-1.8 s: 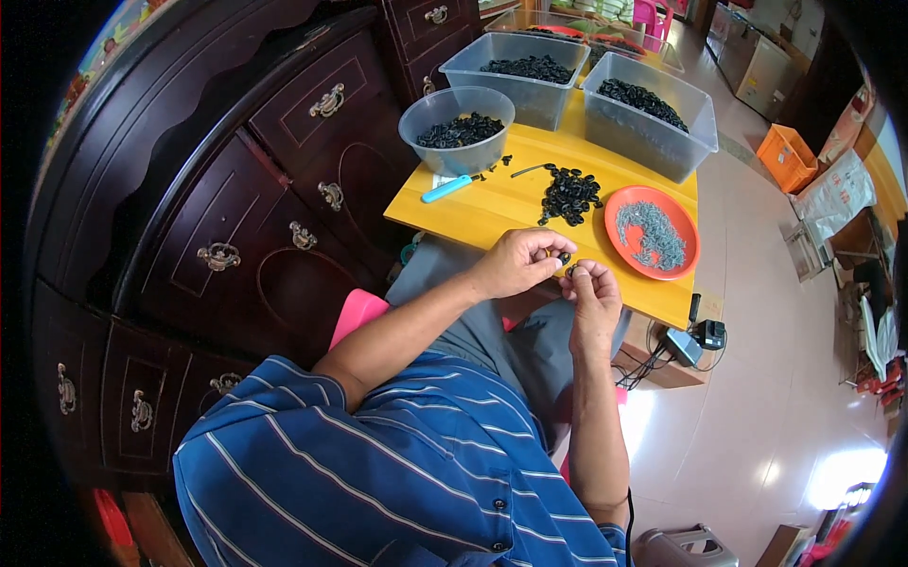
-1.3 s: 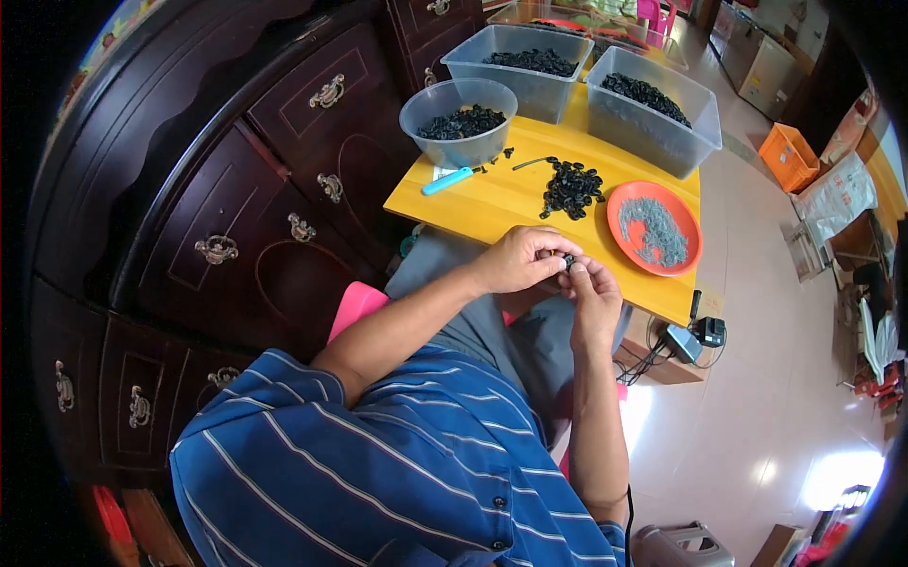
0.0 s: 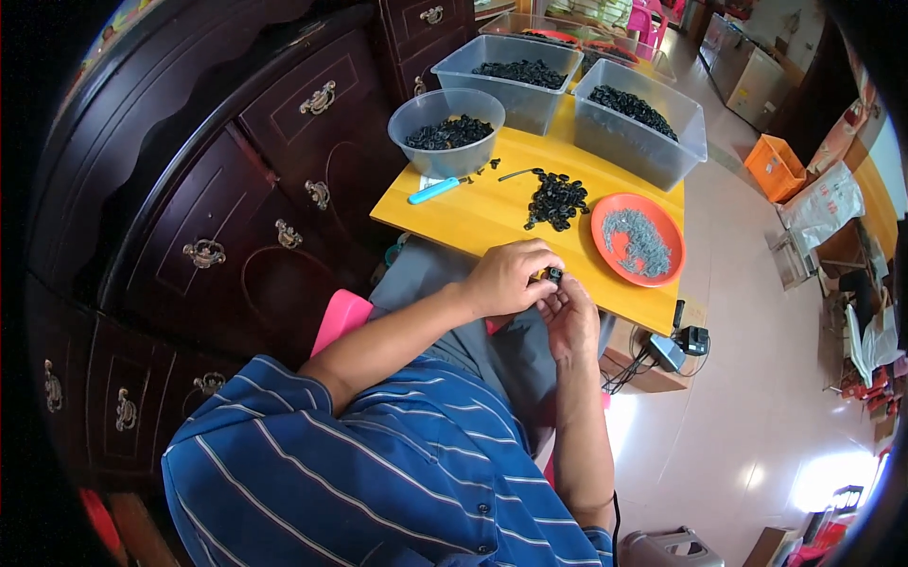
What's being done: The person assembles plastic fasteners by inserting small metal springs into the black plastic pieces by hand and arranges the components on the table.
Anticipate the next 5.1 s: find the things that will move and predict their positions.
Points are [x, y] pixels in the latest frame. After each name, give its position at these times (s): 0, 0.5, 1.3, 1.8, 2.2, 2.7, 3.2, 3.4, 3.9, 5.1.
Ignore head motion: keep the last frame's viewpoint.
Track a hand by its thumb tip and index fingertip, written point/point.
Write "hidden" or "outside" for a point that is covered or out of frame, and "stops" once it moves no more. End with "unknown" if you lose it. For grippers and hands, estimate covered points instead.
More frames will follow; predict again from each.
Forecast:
black plastic fastener: [553, 274] [552, 276] [507, 243] [477, 199] stops
left hand: [551, 284]/[556, 268] [550, 283]/[554, 270] [508, 248]/[509, 239] [528, 227]/[522, 219] [530, 236]/[524, 236] [566, 272]/[562, 267] [605, 239]/[606, 235] [618, 242]/[619, 240] [622, 246]/[619, 244] [617, 226]/[625, 227]
right hand: [570, 277]/[560, 275] [566, 275]/[558, 279] [547, 278]/[543, 274] [543, 280]/[542, 274] [550, 278]/[548, 273] [577, 271]/[567, 274] [574, 272]/[566, 275] [566, 271]/[559, 274] [565, 271]/[557, 272] [570, 270]/[564, 273]

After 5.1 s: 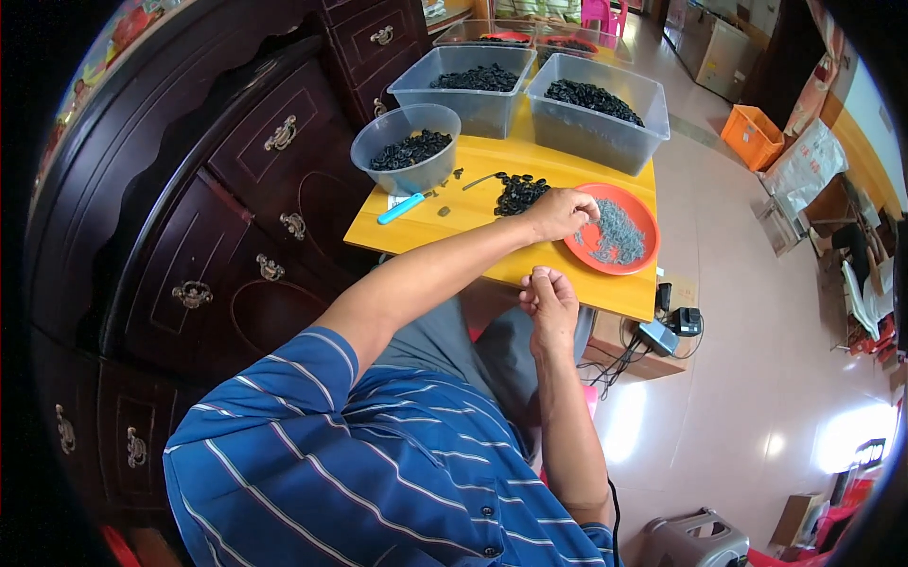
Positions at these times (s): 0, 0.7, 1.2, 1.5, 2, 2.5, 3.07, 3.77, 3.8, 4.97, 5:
small metal spring: hidden [565, 227] [525, 259] [525, 266] [526, 267] [525, 268] [526, 266] hidden hidden hidden hidden
left hand: [586, 218]/[594, 218] [558, 227]/[562, 226] [520, 263]/[526, 254] [521, 264]/[526, 254] [520, 262]/[525, 253] [521, 264]/[527, 258] [522, 263]/[528, 254] [534, 310]/[551, 289] [540, 343]/[564, 323] [511, 516]/[568, 514] [540, 467]/[568, 463]

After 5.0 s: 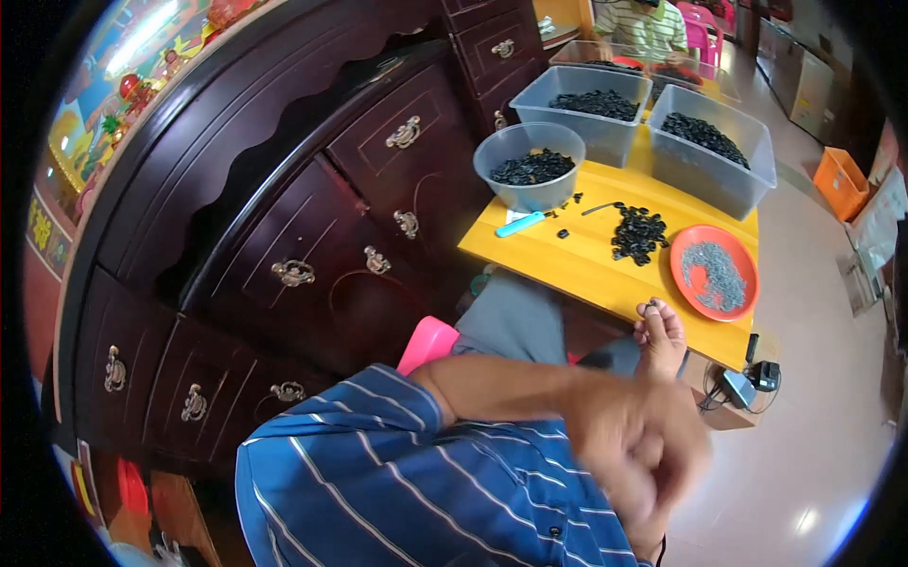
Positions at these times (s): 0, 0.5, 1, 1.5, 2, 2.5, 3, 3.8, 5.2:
left hand: [640, 496]/[665, 495] [630, 277]/[638, 258] [615, 268]/[618, 252] [610, 259]/[610, 259] [616, 263]/[619, 254] [626, 261]/[627, 255] [630, 250]/[626, 246] [631, 275]/[631, 281] [623, 300]/[623, 300]

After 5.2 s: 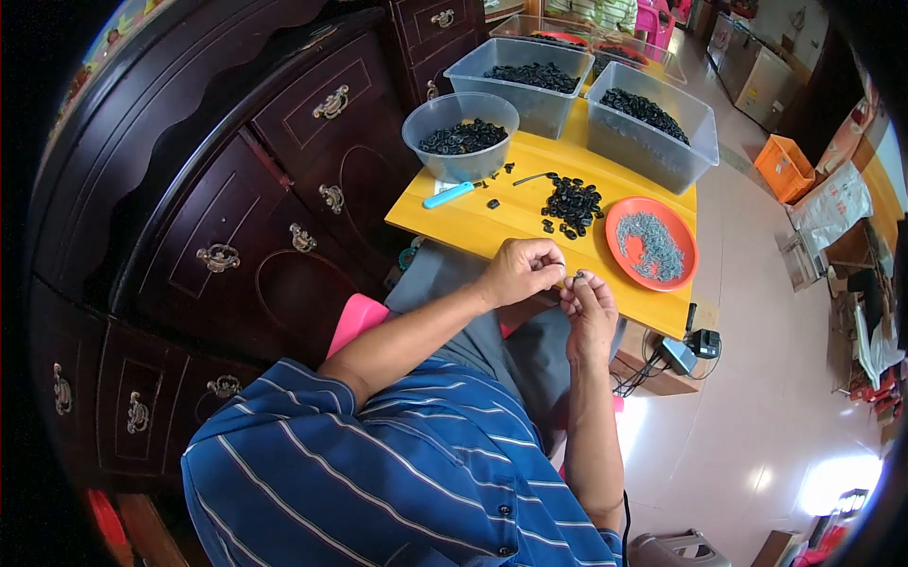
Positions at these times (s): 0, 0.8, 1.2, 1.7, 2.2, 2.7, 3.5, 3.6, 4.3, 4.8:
black plastic fastener: [579, 276] [576, 276] [571, 276] [563, 277] [571, 278] [572, 279] [566, 280] [566, 280] [493, 212] [488, 207]
left hand: [560, 270]/[559, 271] [558, 274]/[567, 260] [557, 281]/[567, 266] [554, 281]/[567, 270] [569, 290]/[580, 261] [569, 287]/[576, 271] [567, 287]/[570, 275] [565, 289]/[570, 277] [493, 222]/[496, 208] [551, 241]/[552, 235]
right hand: [582, 279]/[581, 273] [576, 279]/[575, 273] [574, 280]/[573, 274] [568, 281]/[562, 278] [582, 277]/[574, 277] [585, 278]/[576, 282] [580, 281]/[573, 283] [579, 283]/[572, 285] [560, 299]/[551, 302] [561, 275]/[553, 277]

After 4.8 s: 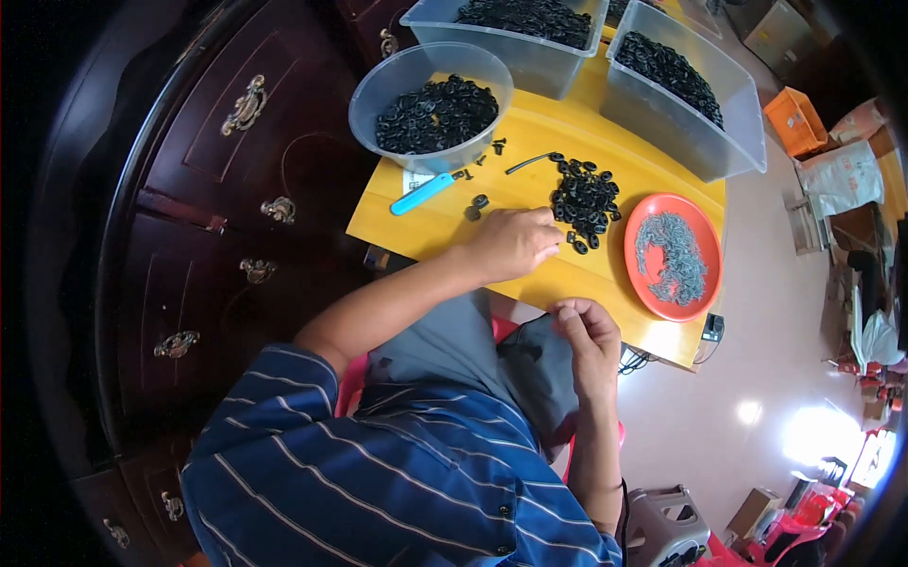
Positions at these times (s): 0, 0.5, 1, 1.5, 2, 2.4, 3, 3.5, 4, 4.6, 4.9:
black plastic fastener half: [571, 254] [589, 267] [608, 281] [600, 277] [588, 280] [589, 280] [590, 278] [592, 279] [593, 281] [600, 281] [610, 283]
small metal spring: hidden hidden hidden hidden hidden hidden hidden hidden hidden [662, 249] [629, 263]
left hand: [555, 250]/[556, 241] [580, 265]/[581, 261] [606, 279]/[617, 279] [651, 263]/[655, 256] [649, 275]/[647, 272] [647, 276]/[646, 271] [649, 262]/[648, 261] [648, 259]/[651, 256] [644, 265]/[645, 260] [653, 247]/[660, 247] [622, 260]/[630, 258]
right hand: [567, 309]/[558, 307] [585, 279]/[584, 271] [616, 281]/[609, 276] [609, 280]/[603, 274] [598, 281]/[592, 279] [598, 282]/[594, 280] [601, 280]/[594, 280] [603, 282]/[595, 280] [603, 283]/[597, 281] [610, 285]/[605, 280] [619, 286]/[616, 280]

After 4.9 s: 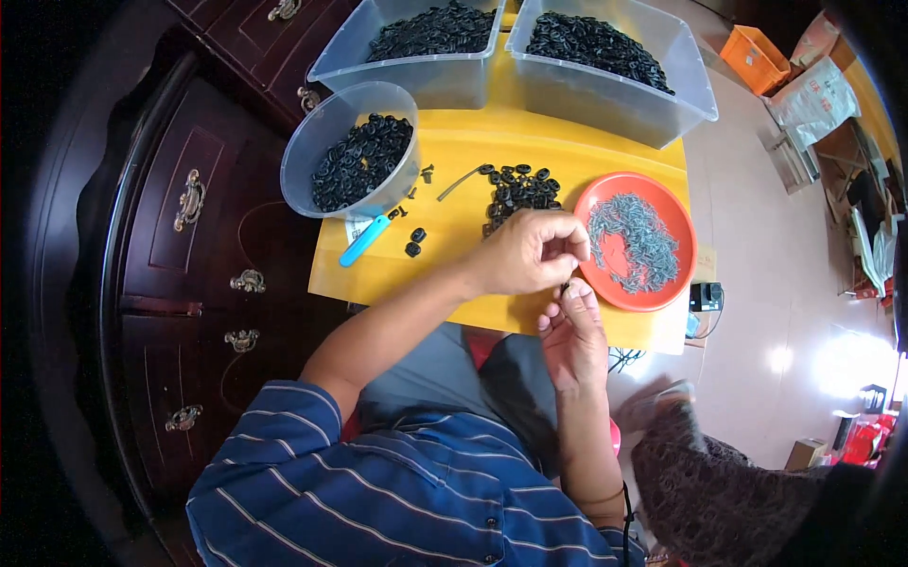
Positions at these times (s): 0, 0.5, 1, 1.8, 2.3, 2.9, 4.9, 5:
black plastic fastener half: [565, 288] [558, 289] [550, 289] [548, 282] [548, 281] [544, 281] [560, 277] [561, 277]
small metal spring: [579, 264] [555, 270] [546, 285] [538, 278] [539, 277] [537, 279] hidden hidden
left hand: [571, 262]/[578, 259] [548, 267]/[554, 257] [536, 289]/[543, 274] [535, 272]/[536, 260] [536, 270]/[536, 259] [534, 273]/[538, 262] stops
right hand: [575, 290]/[572, 283] [564, 294]/[563, 282] [555, 296]/[557, 285] [551, 287]/[554, 279] [552, 286]/[556, 277] [545, 286]/[550, 281] [567, 281]/[569, 273] [568, 281]/[569, 272]

